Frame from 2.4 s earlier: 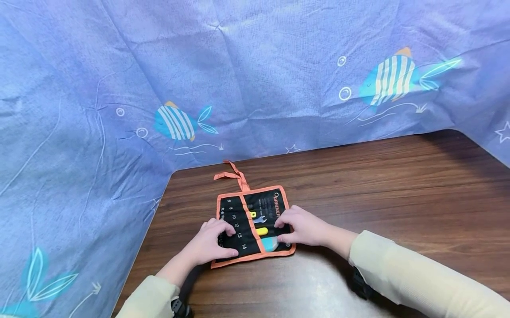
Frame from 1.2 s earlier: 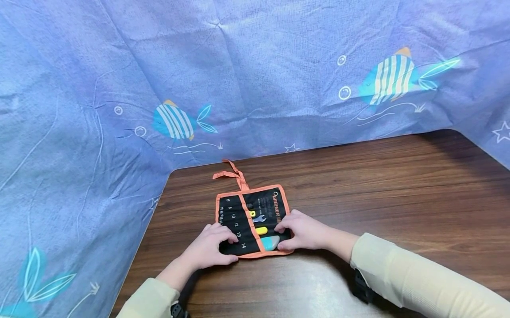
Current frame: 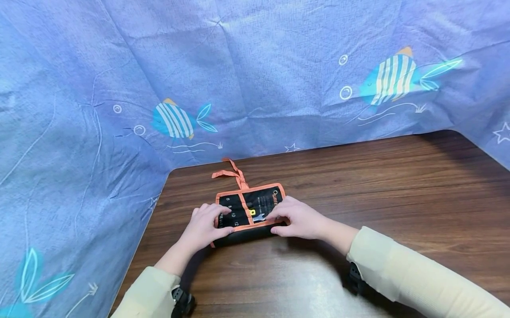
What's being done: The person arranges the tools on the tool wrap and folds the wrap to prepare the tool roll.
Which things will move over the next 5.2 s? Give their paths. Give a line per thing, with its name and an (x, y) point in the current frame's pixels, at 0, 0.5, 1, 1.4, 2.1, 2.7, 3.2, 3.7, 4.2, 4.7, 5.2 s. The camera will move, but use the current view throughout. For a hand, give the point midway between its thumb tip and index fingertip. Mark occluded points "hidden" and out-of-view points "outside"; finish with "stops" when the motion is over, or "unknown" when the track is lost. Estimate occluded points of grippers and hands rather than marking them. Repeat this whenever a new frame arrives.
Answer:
left hand: (232, 221) (233, 219) (233, 225) (234, 232) (234, 232) (233, 228) (233, 227) (235, 224) (235, 219) (235, 214) (237, 219)
right hand: (269, 228) (267, 227) (268, 225) (269, 225) (274, 223) (277, 222) (278, 222) (272, 223) (270, 219) (269, 215) (269, 212)

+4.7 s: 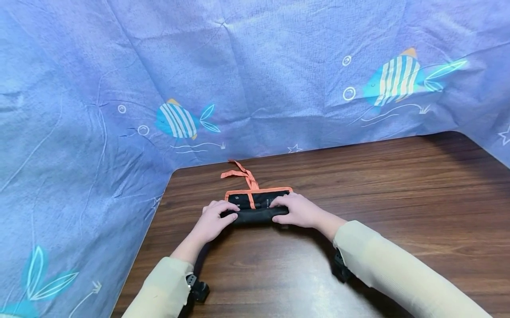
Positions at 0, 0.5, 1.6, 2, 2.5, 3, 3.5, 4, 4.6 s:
right hand: (271, 215) (272, 212) (279, 213) (280, 211) (280, 209) (280, 207) (281, 207) stops

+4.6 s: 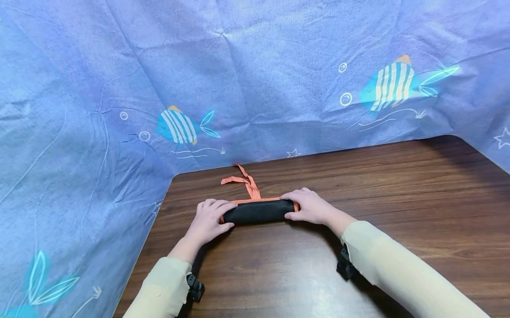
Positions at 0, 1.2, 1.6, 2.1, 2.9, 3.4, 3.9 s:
black tool wrap with orange trim: (259, 211) (260, 211) (262, 209) (261, 206) (260, 201) stops
left hand: (235, 216) (235, 213) (234, 209) (233, 204) stops
right hand: (283, 208) (289, 208) (290, 205) (290, 200) (290, 194) stops

